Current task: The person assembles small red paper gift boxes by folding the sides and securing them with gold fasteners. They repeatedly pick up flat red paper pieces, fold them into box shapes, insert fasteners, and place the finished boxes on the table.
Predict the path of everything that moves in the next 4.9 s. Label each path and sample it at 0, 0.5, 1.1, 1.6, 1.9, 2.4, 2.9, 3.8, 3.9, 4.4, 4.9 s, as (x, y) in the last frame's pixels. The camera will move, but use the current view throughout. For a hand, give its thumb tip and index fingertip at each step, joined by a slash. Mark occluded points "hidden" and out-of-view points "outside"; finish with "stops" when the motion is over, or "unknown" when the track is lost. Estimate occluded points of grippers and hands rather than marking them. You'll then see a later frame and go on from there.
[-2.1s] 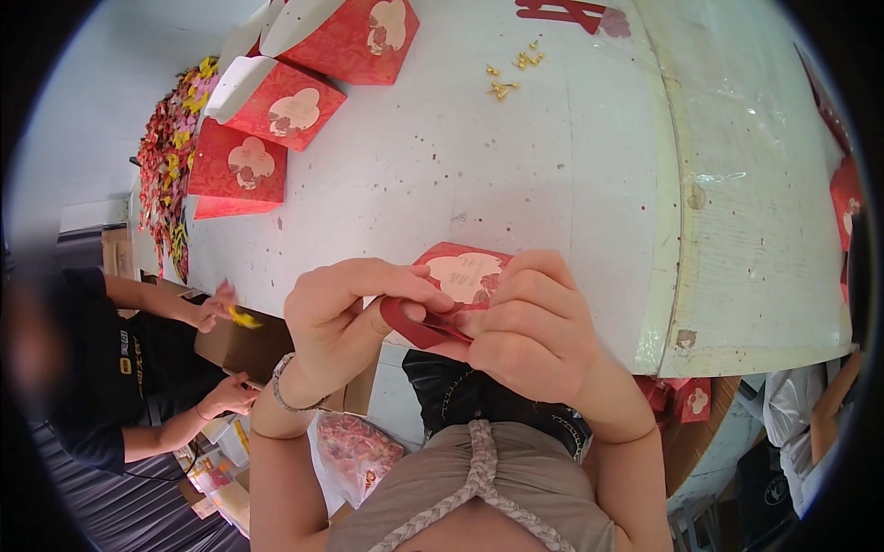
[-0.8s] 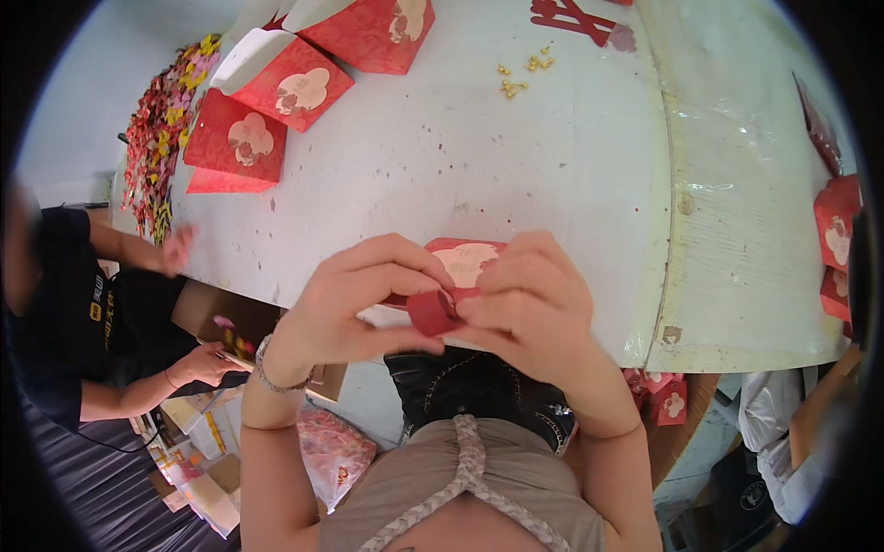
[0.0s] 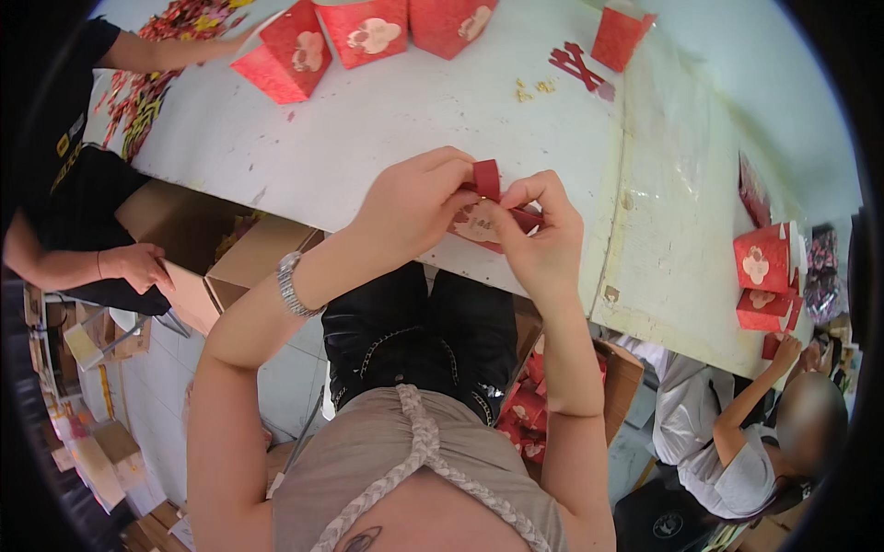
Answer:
red paper gift box: (285, 55) (285, 55) (394, 119) (439, 158) (462, 180) (473, 173) (460, 186) (449, 211) (447, 213) (458, 105) (434, 157)
dark red handle strap: (486, 179) (516, 184) hidden hidden hidden hidden hidden hidden hidden hidden hidden
left hand: (467, 196)/(472, 182) (481, 177)/(484, 150) (432, 145)/(409, 140) (400, 171)/(395, 133) (417, 145)/(430, 150) (432, 137)/(441, 146) (439, 126)/(441, 113) (441, 136)/(446, 138) (439, 137)/(442, 139) (477, 153)/(476, 123) (423, 102)/(423, 90)
right hand: (488, 211)/(500, 195) (524, 193)/(513, 175) (427, 244)/(469, 191) (440, 199)/(483, 170) (487, 162)/(493, 172) (516, 154)/(504, 171) (488, 150)/(504, 140) (490, 164)/(482, 166) (490, 163)/(481, 164) (468, 146)/(474, 117) (581, 74)/(590, 79)

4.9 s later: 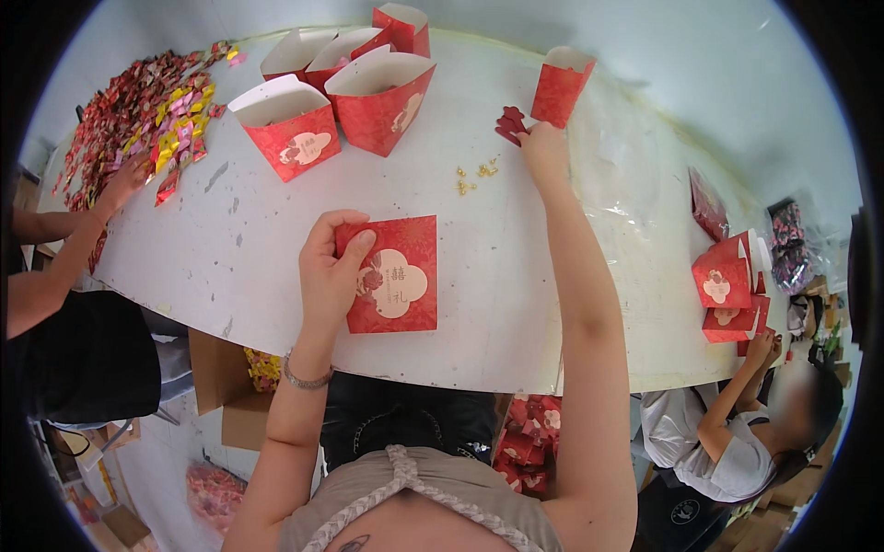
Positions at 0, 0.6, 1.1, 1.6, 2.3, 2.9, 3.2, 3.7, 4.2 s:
red paper gift box: (388, 273) (399, 286) (398, 299) (397, 298) (393, 303) (395, 312) (398, 316) (389, 323) (399, 324)
dark red handle strap: hidden (455, 167) (397, 202) (385, 205) (375, 211) (408, 348) (387, 341) (399, 350) (395, 419)
small gold fastener: hidden hidden hidden hidden (475, 180) (446, 225) (428, 252) (395, 303) hidden
left hand: (368, 228)/(366, 214) (379, 219)/(399, 219) (390, 255)/(385, 246) (382, 261)/(374, 251) (377, 265)/(369, 256) (378, 289)/(378, 286) (377, 293)/(375, 288) (381, 311)/(380, 301) (396, 369)/(388, 355)
right hand: (524, 132)/(533, 135) (458, 217)/(444, 209) (461, 182)/(455, 165) (475, 182)/(476, 181) (473, 196)/(479, 190) (400, 303)/(411, 296) (399, 312)/(410, 302) (403, 322)/(414, 309) (412, 364)/(416, 350)

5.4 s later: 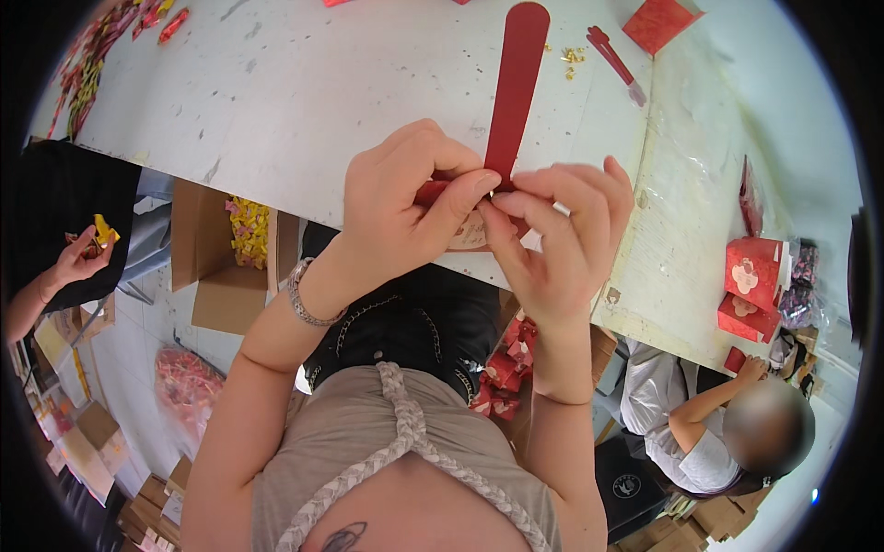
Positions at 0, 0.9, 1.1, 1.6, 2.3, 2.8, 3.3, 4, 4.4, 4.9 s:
red paper gift box: (470, 221) (496, 226) (492, 218) (488, 222) (476, 219) (471, 199) (493, 188) (491, 184) (476, 192) (467, 193)
dark red handle strap: (515, 97) (534, 105) (515, 114) (525, 126) (483, 186) (458, 184) (446, 197) (444, 208) (449, 250) (456, 248)
small gold fastener: hidden (525, 209) (508, 208) hidden hidden hidden (474, 202) (481, 197) hidden hidden
left hand: (488, 179)/(474, 175) (503, 190)/(518, 176) (500, 187)/(500, 146) (488, 202)/(483, 154) (467, 140)/(485, 145) (432, 154)/(473, 137) (429, 171)/(452, 156) (438, 191)/(441, 170) (435, 236)/(461, 196) (435, 240)/(449, 212)
right hand: (492, 206)/(509, 199) (508, 221)/(529, 206) (500, 228)/(522, 216) (497, 220)/(518, 218) (483, 213)/(524, 203) (459, 237)/(512, 238) (480, 231)/(515, 238) (477, 235)/(514, 222) (477, 254)/(491, 229) (472, 245)/(483, 225)

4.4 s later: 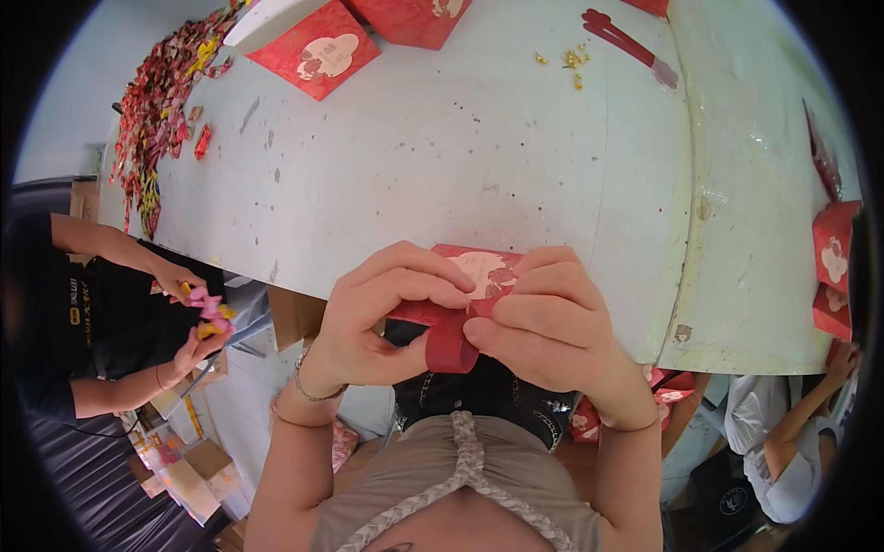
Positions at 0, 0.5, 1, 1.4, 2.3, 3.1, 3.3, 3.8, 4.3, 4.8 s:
red paper gift box: (472, 280) (468, 279) (467, 279) (474, 286) (491, 314) hidden hidden hidden hidden hidden
red paper gift box: (312, 48) (312, 48) (312, 48) (312, 48) (312, 48) (457, 199) (467, 203) (489, 194) (461, 198) (492, 198)
dark red handle strap: (449, 346) (463, 338) (460, 346) (476, 317) (516, 280) hidden hidden hidden hidden hidden
left hand: (443, 329)/(453, 292) (450, 327)/(453, 303) (449, 332)/(449, 302) (459, 311)/(466, 287) (472, 288)/(465, 248) (409, 286)/(323, 217) (396, 274)/(378, 213) (393, 217)/(409, 203) (364, 205)/(395, 173) (425, 210)/(416, 220)
right hand: (485, 340)/(482, 324) (483, 330)/(475, 320) (484, 333)/(474, 325) (477, 332)/(487, 299) (512, 288)/(500, 266) (476, 292)/(520, 222) (463, 293)/(514, 229) (486, 237)/(502, 222) (494, 204)/(500, 175) (513, 197)/(518, 197)

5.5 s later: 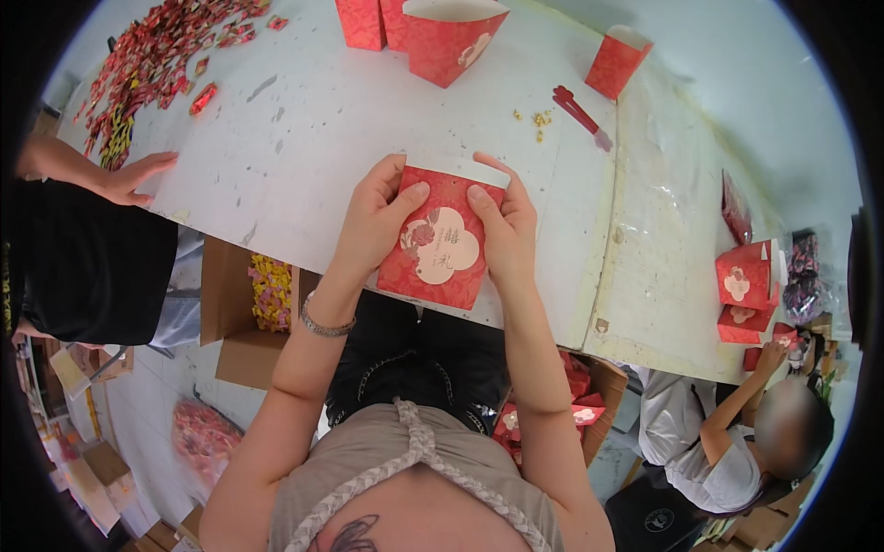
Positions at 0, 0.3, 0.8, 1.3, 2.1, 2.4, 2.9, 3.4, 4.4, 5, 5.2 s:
red paper gift box: (442, 235) (435, 247) (430, 243) (416, 166) (444, 215) (440, 228) (439, 223) (440, 222) (422, 244) (430, 224) (432, 222)
dark red handle strap: hidden hidden hidden hidden (513, 138) (479, 139) (451, 134) (434, 153) (424, 144) (425, 209) (416, 213)
small gold fastener: hidden hidden hidden hidden hidden hidden hidden (497, 173) hidden (448, 213) (438, 221)
left hand: (424, 183)/(432, 167) (422, 187)/(429, 178) (412, 187)/(414, 187) (403, 148)/(397, 125) (446, 150)/(455, 145) (438, 181)/(443, 164) (423, 175)/(426, 169) (424, 175)/(423, 170) (413, 178)/(416, 170) (403, 192)/(427, 189) (405, 191)/(437, 182)
right hand: (474, 188)/(471, 170) (476, 203)/(467, 198) (470, 210)/(458, 207) (484, 164)/(465, 147) (499, 176)/(484, 163) (565, 114)/(561, 105) (543, 144)/(545, 147) (508, 178)/(514, 171) (427, 229)/(444, 216) (444, 240)/(460, 227) (439, 248)/(460, 233)

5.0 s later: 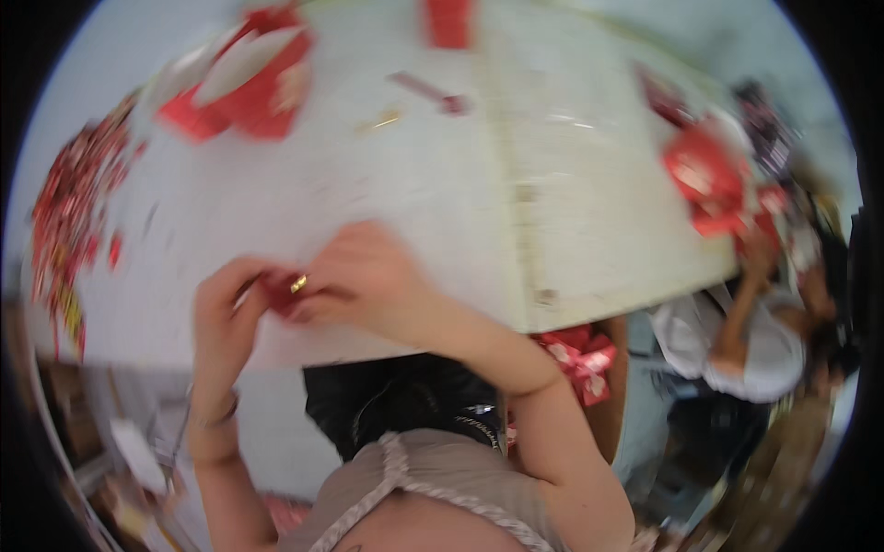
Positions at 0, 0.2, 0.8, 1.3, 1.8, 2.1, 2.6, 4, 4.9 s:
red paper gift box: (258, 83) (258, 83) (258, 83) (258, 83) (258, 83) (258, 83) (258, 83) (251, 95) (328, 262)
dark red handle strap: (280, 290) (273, 299) (268, 307) (267, 303) (278, 328) (283, 325) (283, 305) hidden hidden
left hand: (259, 282)/(277, 268) (258, 282)/(275, 261) (266, 286)/(275, 278) (256, 282)/(269, 277) (289, 323)/(279, 299) (293, 328)/(294, 295) (289, 311)/(286, 295) (263, 109)/(246, 97) (283, 256)/(286, 241)
right hand: (309, 309)/(315, 291) (308, 319)/(314, 300) (311, 314)/(315, 294) (306, 312)/(314, 292) (310, 314)/(311, 293) (313, 319)/(311, 304) (306, 313)/(312, 290) (525, 371)/(512, 331) (351, 241)/(365, 240)

